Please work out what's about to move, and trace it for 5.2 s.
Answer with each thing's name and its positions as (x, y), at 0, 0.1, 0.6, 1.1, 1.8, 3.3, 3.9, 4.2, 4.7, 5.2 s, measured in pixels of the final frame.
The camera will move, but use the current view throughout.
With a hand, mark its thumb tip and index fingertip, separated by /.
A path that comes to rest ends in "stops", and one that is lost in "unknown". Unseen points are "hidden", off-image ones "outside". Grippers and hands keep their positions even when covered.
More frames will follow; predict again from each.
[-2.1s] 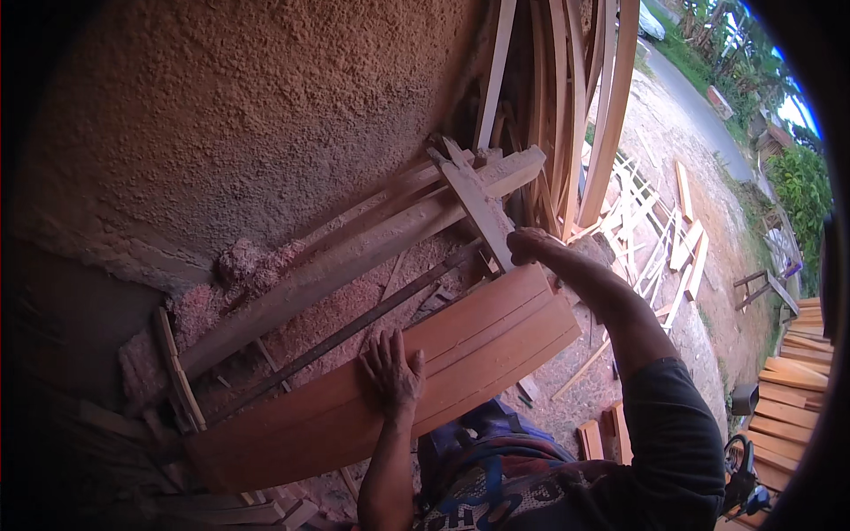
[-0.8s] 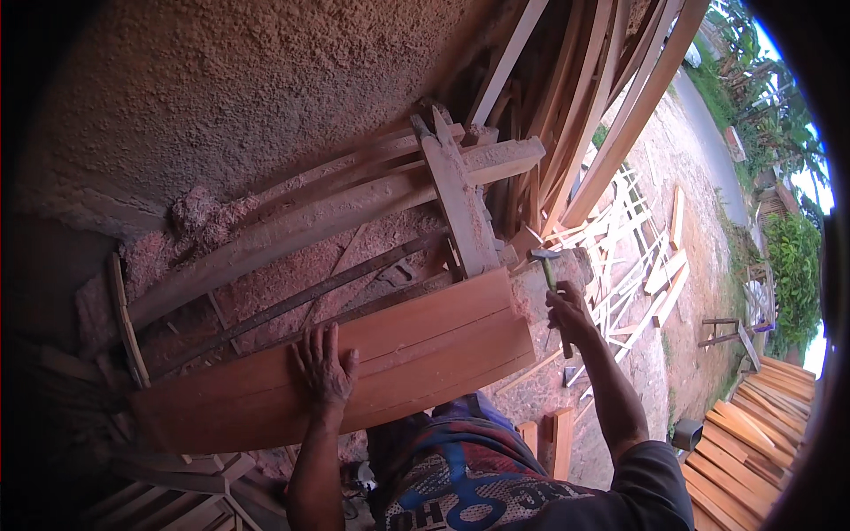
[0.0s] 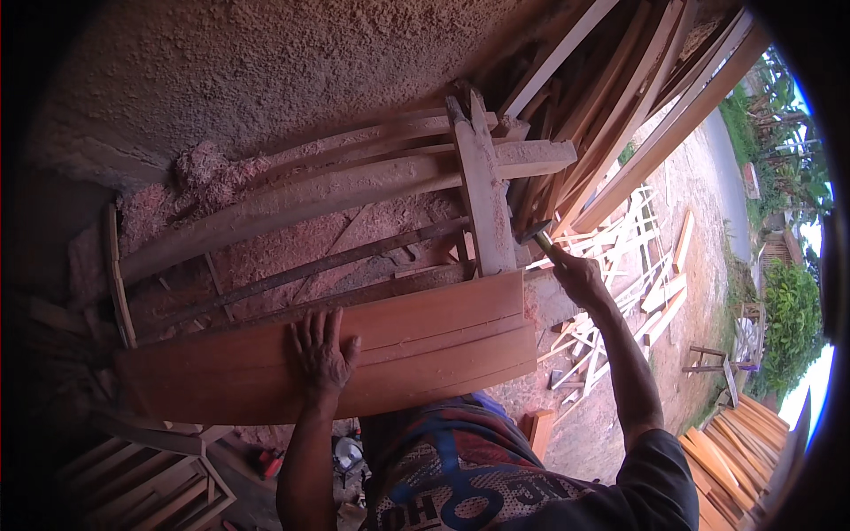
green-handled hammer: (549, 248) (535, 270) (520, 259) (536, 244) (535, 253) (577, 320) stops
right hand: (555, 269)/(551, 249) (548, 277)/(539, 257) (549, 265)/(512, 255) (558, 260)/(535, 235) (545, 265)/(533, 248) (503, 266)/(509, 267) (504, 268)/(502, 267) (495, 264)/(499, 263) (501, 264)/(506, 260) (496, 265)/(500, 266)

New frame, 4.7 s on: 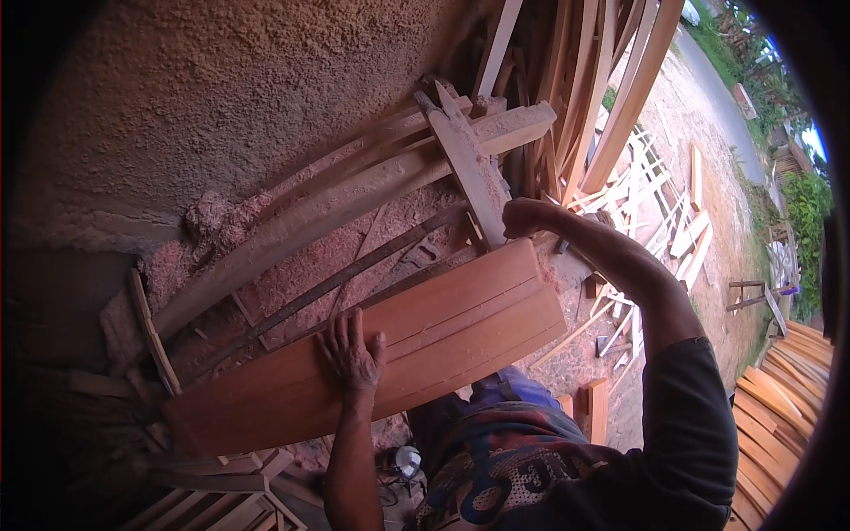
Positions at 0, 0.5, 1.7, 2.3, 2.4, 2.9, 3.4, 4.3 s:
reddish wooden plank: (388, 382) (388, 382) (388, 382) (400, 359) (405, 360) stops
reddish wooden plank: (365, 339) (365, 339) (365, 339) (375, 315) (382, 316) (376, 308) (393, 315) (393, 315)
left hand: (382, 334)/(357, 312) (384, 335)/(357, 312) (382, 333)/(358, 311) (372, 330)/(347, 308) (371, 330)/(346, 308) (365, 317)/(342, 296) (499, 268)/(496, 248) (494, 231)/(495, 227)
right hand: (514, 233)/(518, 229) (509, 235)/(514, 235) (561, 230)/(561, 239) (560, 301)/(551, 303) (560, 301)/(551, 303) (555, 280)/(545, 285) (507, 264)/(512, 263) (588, 297)/(596, 300)

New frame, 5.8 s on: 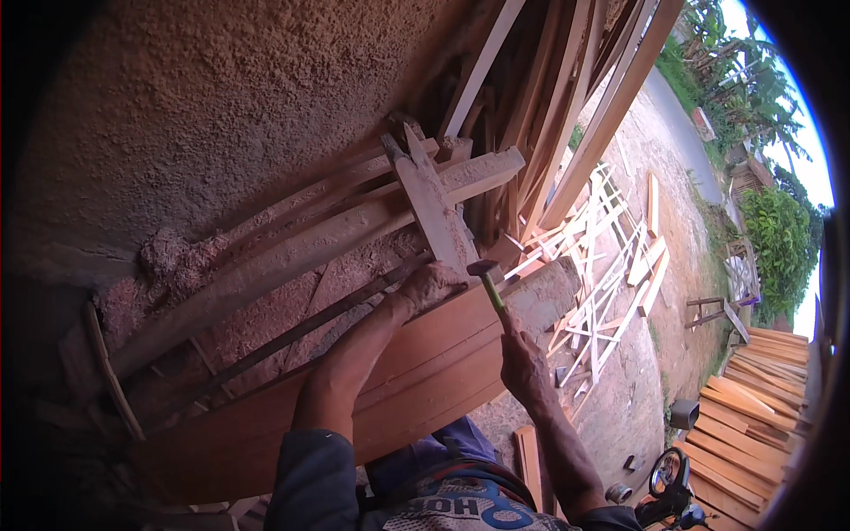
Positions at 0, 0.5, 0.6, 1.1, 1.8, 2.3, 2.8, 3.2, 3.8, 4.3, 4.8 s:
green-handled hammer: (494, 296) (498, 291) (494, 302) (542, 303) (550, 307) (544, 330) stops
reddish wooden plank: (382, 418) (382, 418) (382, 418) (382, 418) (382, 418) (264, 470) (258, 451) (253, 499) (189, 520) outside (316, 466)
left hand: (465, 287)/(465, 285) (463, 289)/(468, 282) (465, 289)/(467, 284) (436, 278)/(438, 265) (280, 482)/(276, 479) (248, 474)/(255, 455) (258, 471)/(267, 444) (246, 514)/(244, 476) outside/(276, 513) outside (333, 449)/(320, 443)
right hand: (509, 347)/(504, 307) (505, 342)/(504, 306) (505, 342)/(502, 307) (540, 336)/(548, 309) (551, 317)/(561, 295) (333, 388)/(317, 366) (304, 415)/(281, 400) (318, 470)/(293, 445) outside/(336, 529) outside/(535, 526) (473, 412)/(446, 399)

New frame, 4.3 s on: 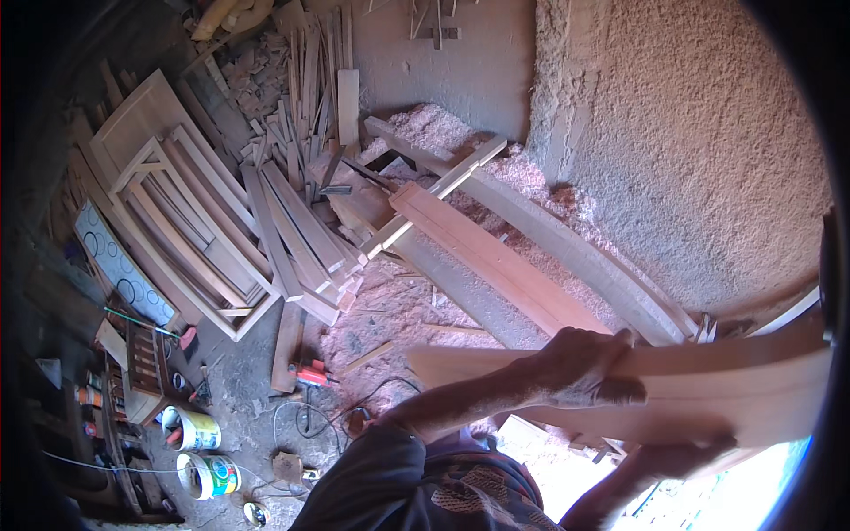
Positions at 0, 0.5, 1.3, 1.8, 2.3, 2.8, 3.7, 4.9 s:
reddish wooden plank: (664, 396) (499, 378) (500, 405) (465, 402) stops
reddish wooden plank: (518, 279) (518, 279) (518, 279) (518, 279) (511, 213) (534, 84) (632, 269) (570, 265)
left hand: (639, 395)/(615, 355) (562, 373)/(540, 366) (533, 344)/(522, 334) (470, 262)/(466, 271) (476, 264)/(502, 268) (539, 174)/(567, 174) (693, 291)/(673, 279) (565, 289)/(558, 303)
right hand: (709, 435)/(722, 423) (603, 463)/(598, 444) (585, 431)/(569, 416) (584, 361)/(586, 361) (558, 319)/(569, 332) (640, 227)/(650, 238) (749, 395)/(756, 407) (605, 394)/(594, 376)

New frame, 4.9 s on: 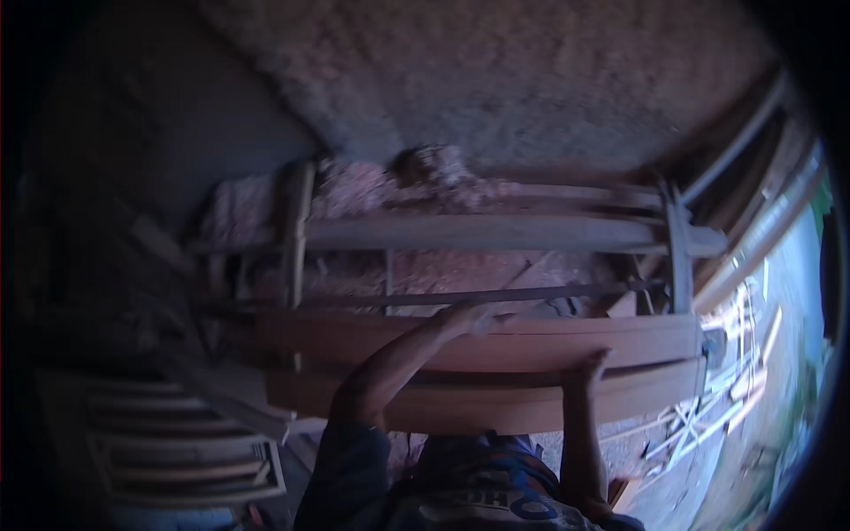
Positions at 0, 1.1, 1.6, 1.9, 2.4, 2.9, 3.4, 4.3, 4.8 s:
reddish wooden plank: (498, 344) (477, 354) (474, 330) (496, 323) (515, 335) (533, 337) (544, 355) (475, 357) (475, 357)
left hand: (503, 306)/(505, 318) (526, 320)/(500, 321) (469, 327)/(463, 323) (354, 398)/(345, 385) (362, 374)/(352, 360) (499, 321)/(483, 315) (507, 341)/(474, 347) (679, 309)/(678, 310) (670, 316)/(670, 310)
right hand: (610, 351)/(587, 333) (625, 351)/(602, 335) (620, 332)/(592, 313) (596, 324)/(573, 318) (593, 350)/(571, 349) (599, 382)/(608, 372) (658, 357)/(672, 348) (686, 303)/(683, 297) (692, 394)/(702, 393)

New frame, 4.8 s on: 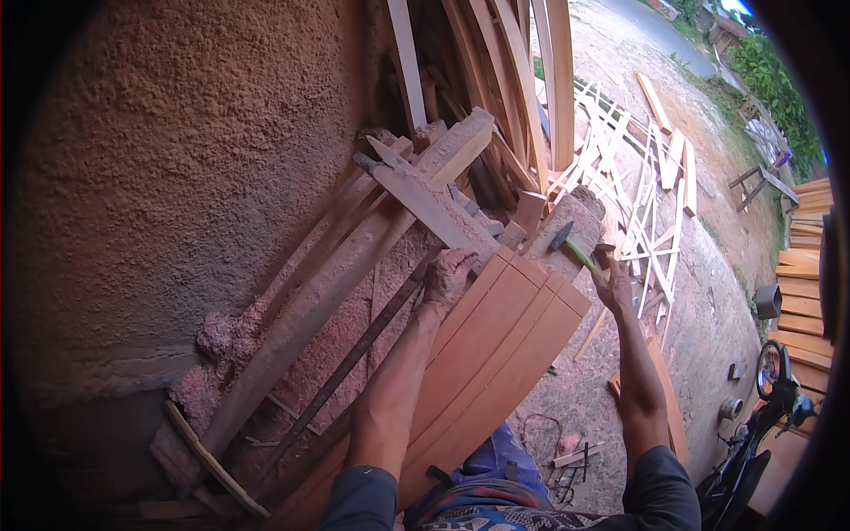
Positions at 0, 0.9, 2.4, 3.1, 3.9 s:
green-handled hammer: (579, 256) (506, 277) (462, 389) hidden hidden
reddish wooden plank: (458, 425) (458, 425) (458, 425) (421, 444) (386, 455)
reddish wooden plank: (422, 385) (422, 385) (422, 385) (311, 507) (292, 489)
left hand: (475, 257)/(472, 251) (480, 260)/(479, 250) (328, 506)/(315, 507) (339, 527)/(352, 511) (320, 509)/(335, 497)
right hand: (597, 270)/(608, 257) (525, 324)/(521, 287) (507, 392)/(489, 369) (333, 454)/(330, 434) (311, 447)/(321, 428)

